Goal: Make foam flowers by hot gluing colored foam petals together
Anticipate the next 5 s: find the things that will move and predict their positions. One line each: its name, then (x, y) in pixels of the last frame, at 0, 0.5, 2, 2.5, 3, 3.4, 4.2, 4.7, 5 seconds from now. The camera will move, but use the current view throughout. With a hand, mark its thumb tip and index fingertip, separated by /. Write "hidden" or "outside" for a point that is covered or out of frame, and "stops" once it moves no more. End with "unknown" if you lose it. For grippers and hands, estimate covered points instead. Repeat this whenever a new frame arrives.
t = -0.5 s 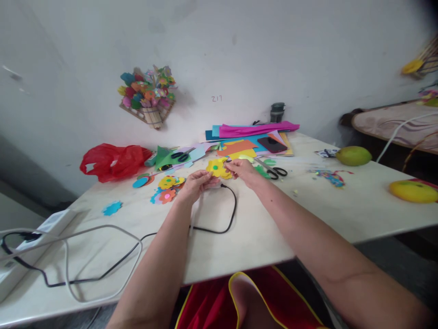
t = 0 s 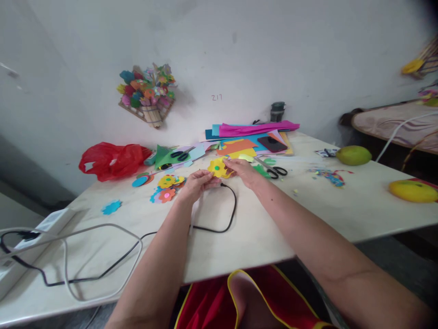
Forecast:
right hand: (224, 160)/(224, 167) (222, 165)/(225, 169) (218, 169)/(221, 174) stops

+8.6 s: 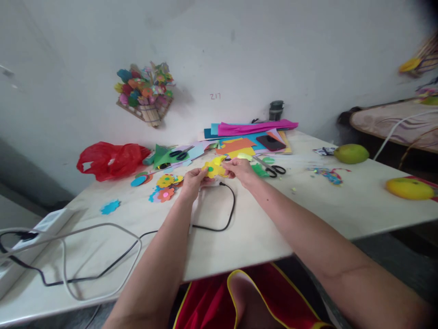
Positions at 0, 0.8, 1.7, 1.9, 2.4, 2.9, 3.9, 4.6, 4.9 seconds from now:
yellow foam flower with green center: (211, 169) (208, 169) (210, 167) (211, 168) (219, 174) (219, 175) (217, 170) (220, 174) (221, 177)
left hand: (210, 168)/(207, 174) (208, 167)/(205, 172) (208, 167)/(206, 172) (210, 168)/(208, 172) (217, 172)/(215, 176) (217, 173)/(213, 176) (214, 171)/(211, 175) (217, 175)/(213, 177) (219, 177)/(216, 179)
right hand: (220, 163)/(226, 170) (224, 165)/(230, 165) (222, 173)/(231, 177) (222, 168)/(232, 173) (217, 167)/(220, 171) (217, 169)/(225, 173) (226, 157)/(232, 165) (226, 159)/(228, 167) (221, 172)/(223, 173)

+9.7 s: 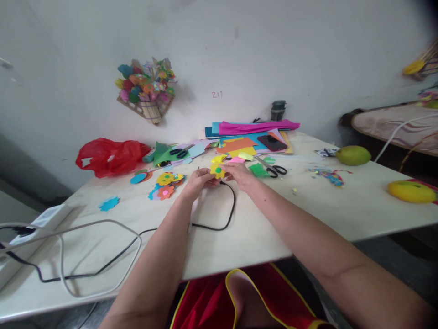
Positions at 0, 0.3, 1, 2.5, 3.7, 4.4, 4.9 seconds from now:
right hand: (220, 165)/(221, 169) (218, 168)/(219, 171) (216, 167)/(218, 170) (221, 172)/(222, 174) (221, 177)/(224, 178) stops

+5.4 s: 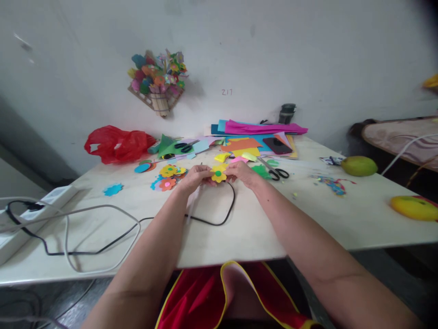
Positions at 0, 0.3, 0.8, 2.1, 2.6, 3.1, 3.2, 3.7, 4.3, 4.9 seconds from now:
yellow foam flower with green center: (218, 174) (220, 171) (223, 172) (206, 156) (171, 158) (169, 170) stops
left hand: (216, 173)/(215, 175) (212, 170)/(213, 174) (218, 172)/(217, 177) (204, 161)/(202, 163) (167, 161)/(167, 163) (163, 169)/(162, 169) (159, 167)/(157, 166) (212, 169)/(214, 171) (216, 174)/(222, 169) (222, 176)/(224, 163)
right hand: (223, 173)/(225, 176) (224, 171)/(227, 174) (218, 170)/(222, 171) (224, 164)/(225, 171) (233, 158)/(236, 166) (235, 158)/(236, 164) (235, 159)/(236, 162) (241, 155)/(243, 160) (256, 155)/(253, 150) (255, 172)/(260, 166)

